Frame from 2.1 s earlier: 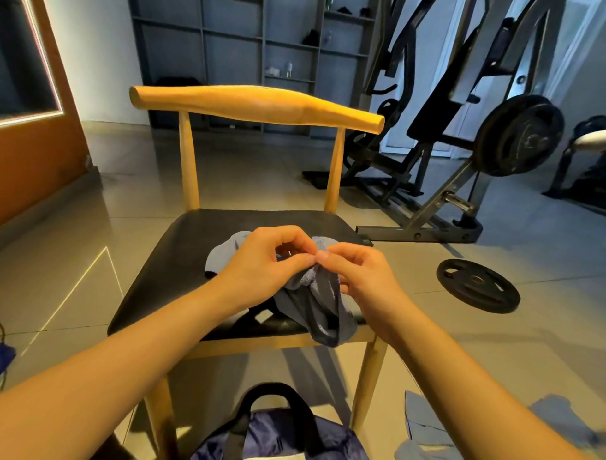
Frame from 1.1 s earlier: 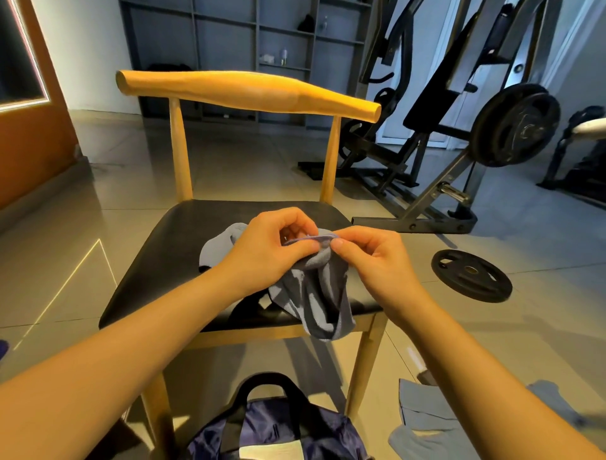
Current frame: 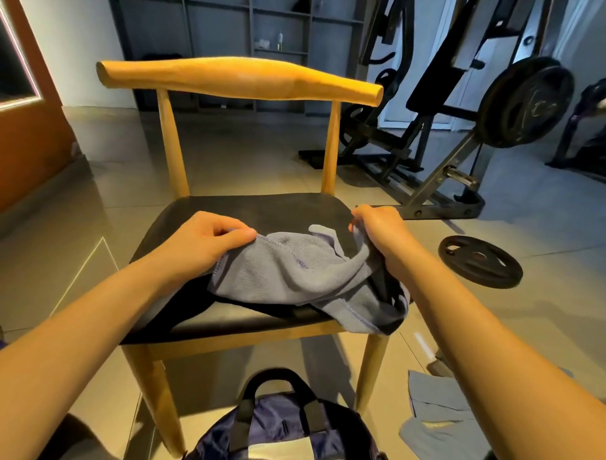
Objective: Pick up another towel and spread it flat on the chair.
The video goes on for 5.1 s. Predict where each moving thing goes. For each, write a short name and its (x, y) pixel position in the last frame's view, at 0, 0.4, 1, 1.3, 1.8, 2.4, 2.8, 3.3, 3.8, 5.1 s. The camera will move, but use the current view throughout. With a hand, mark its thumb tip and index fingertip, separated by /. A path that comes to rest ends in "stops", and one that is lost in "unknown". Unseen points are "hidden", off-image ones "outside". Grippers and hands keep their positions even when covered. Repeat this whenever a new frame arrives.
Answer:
blue-grey towel: (308, 275) (283, 270) (290, 269) (300, 265) (310, 265) (288, 283) (282, 247) (274, 243) (263, 229) (244, 262)
left hand: (254, 230)/(264, 240) (251, 237)/(251, 241) (247, 239)/(256, 242) (255, 240)/(259, 242) (274, 185)/(279, 178) (271, 185)/(274, 177) (201, 179)/(199, 176) (175, 173)/(173, 169) (131, 131)/(128, 131) outside/(26, 85)
right hand: (354, 216)/(351, 232) (296, 233)/(315, 233) (317, 238)/(326, 238) (317, 210)/(319, 216) (337, 179)/(323, 185) (301, 194)/(298, 206) (375, 167)/(373, 188) (367, 190)/(363, 181) (382, 162)/(369, 151) (432, 112)/(457, 92)

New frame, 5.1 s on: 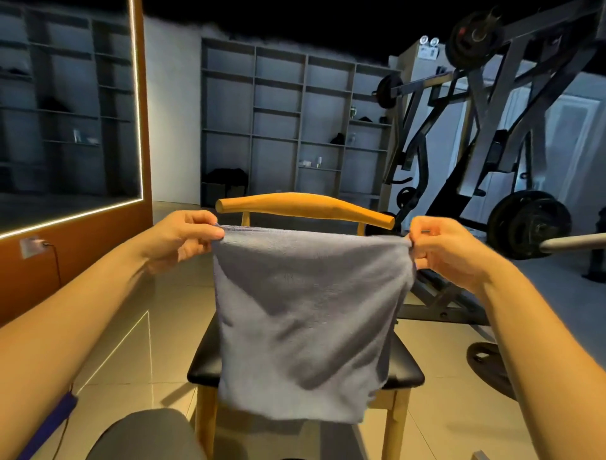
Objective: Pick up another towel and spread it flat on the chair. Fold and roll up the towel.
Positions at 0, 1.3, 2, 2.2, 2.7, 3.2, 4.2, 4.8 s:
blue-grey towel: (308, 322) (297, 343) (303, 320) (304, 316) (303, 315) (310, 323) (308, 324) (318, 317)
left hand: (229, 238)/(228, 236) (256, 286)/(252, 282) (331, 338)/(321, 318) (331, 337)/(322, 319) (331, 337)/(321, 319) (317, 344)/(312, 325) (237, 353)/(242, 355) (252, 287)/(258, 292)
right hand: (406, 253)/(413, 249) (350, 294)/(345, 289) (366, 354)/(368, 359) (385, 360)/(383, 362) (381, 364)/(383, 371) (372, 353)/(376, 366) (380, 339)/(374, 332) (389, 301)/(382, 303)

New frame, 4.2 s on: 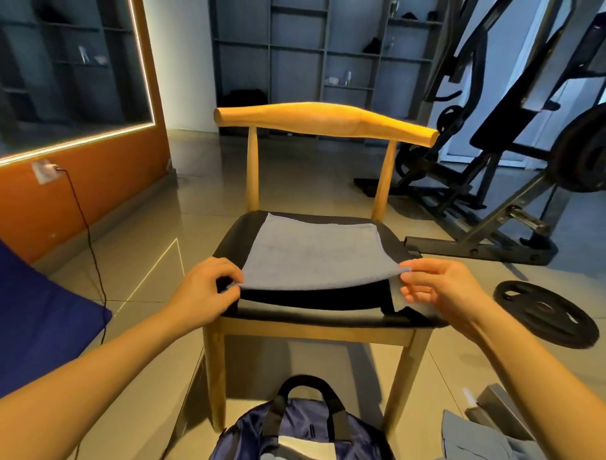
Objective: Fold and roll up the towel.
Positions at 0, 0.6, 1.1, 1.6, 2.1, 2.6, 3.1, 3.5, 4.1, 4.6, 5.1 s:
blue-grey towel: (317, 256) (330, 250) (323, 256) (321, 266) (319, 258) (322, 262) (322, 251) (325, 254) (319, 258) stops
left hand: (238, 284)/(243, 287) (252, 213)/(259, 218) (272, 218)/(270, 220) (268, 234)/(263, 239) (269, 235)/(261, 237) (308, 216)/(304, 203) (346, 310)/(338, 287) (335, 304)/(333, 300) (300, 275)/(299, 291) (293, 276)/(281, 295) (293, 302)/(296, 290)
right hand: (404, 276)/(397, 269) (419, 232)/(410, 235) (386, 233)/(382, 235) (377, 241)/(380, 242) (369, 246)/(375, 244) (360, 261)/(358, 266) (366, 261)/(370, 254) (369, 260)/(378, 257) (354, 286)/(351, 280) (349, 277)/(364, 288) (352, 284)/(349, 284)

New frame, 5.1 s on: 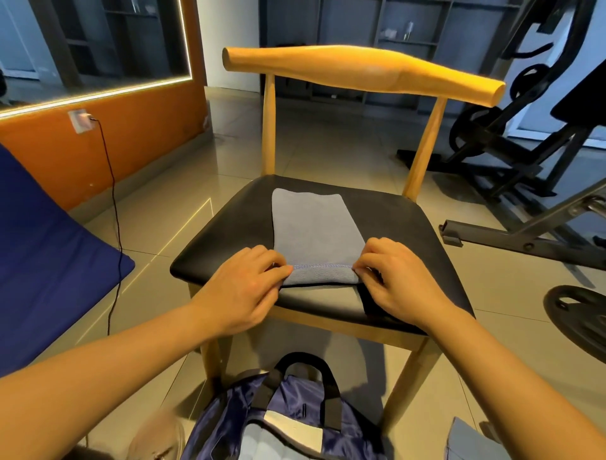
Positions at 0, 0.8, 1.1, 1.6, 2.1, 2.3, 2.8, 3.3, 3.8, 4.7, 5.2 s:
blue-grey towel: (316, 239) (315, 241) (317, 238) (318, 245) (320, 242) (322, 241) (322, 236) (323, 238) (326, 233) (327, 225) (332, 223)
left hand: (283, 284)/(290, 269) (284, 251)/(272, 257) (289, 276)/(287, 259) (282, 243)/(267, 265) (293, 260)/(289, 248) (292, 244)/(282, 250) (302, 233)/(298, 233) (298, 230)/(303, 227) (309, 218)/(308, 217) (321, 202)/(304, 217) (324, 195)/(306, 207)
right hand: (356, 271)/(353, 271) (349, 253)/(357, 255) (347, 275)/(350, 260) (350, 253)/(366, 274) (344, 269)/(350, 264) (347, 256)/(361, 273) (342, 255)/(348, 251) (353, 236)/(370, 255) (343, 237)/(355, 252) (352, 213)/(350, 232) (359, 209)/(359, 228)

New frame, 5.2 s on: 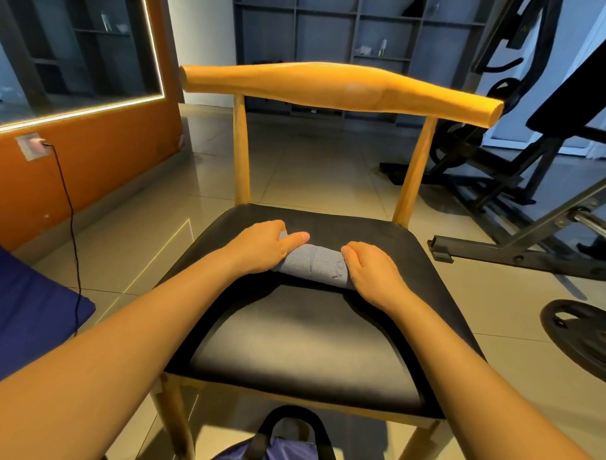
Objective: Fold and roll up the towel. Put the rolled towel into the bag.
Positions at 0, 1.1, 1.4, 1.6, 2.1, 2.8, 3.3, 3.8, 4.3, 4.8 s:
blue-grey towel: (317, 265) outside outside outside outside outside outside outside outside outside
left hand: (306, 232)/(285, 246) (314, 437)/(284, 457) outside outside outside outside outside outside outside outside
right hand: (347, 247)/(349, 270) outside outside outside outside outside outside outside outside outside

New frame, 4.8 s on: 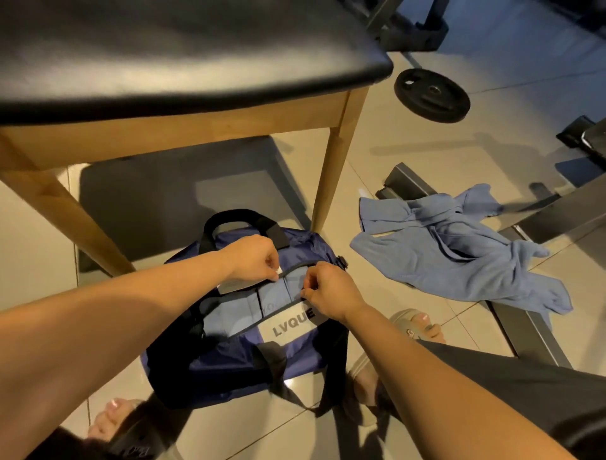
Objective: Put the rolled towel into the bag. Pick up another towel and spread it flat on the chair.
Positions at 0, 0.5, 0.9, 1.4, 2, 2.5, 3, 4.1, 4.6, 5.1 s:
blue-grey towel: (454, 266) (454, 266) (466, 252) (489, 246) (580, 159) outside outside outside outside outside
left hand: (279, 276)/(276, 270) (375, 241)/(369, 238) (399, 279)/(389, 272) (404, 255)/(402, 255) (501, 57)/(502, 70) outside unknown
right hand: (306, 288)/(312, 293) (423, 257)/(427, 260) (423, 288)/(423, 276) (421, 269)/(421, 264) (576, 112)/(594, 129) outside outside outside (333, 19)/(350, 30) outside

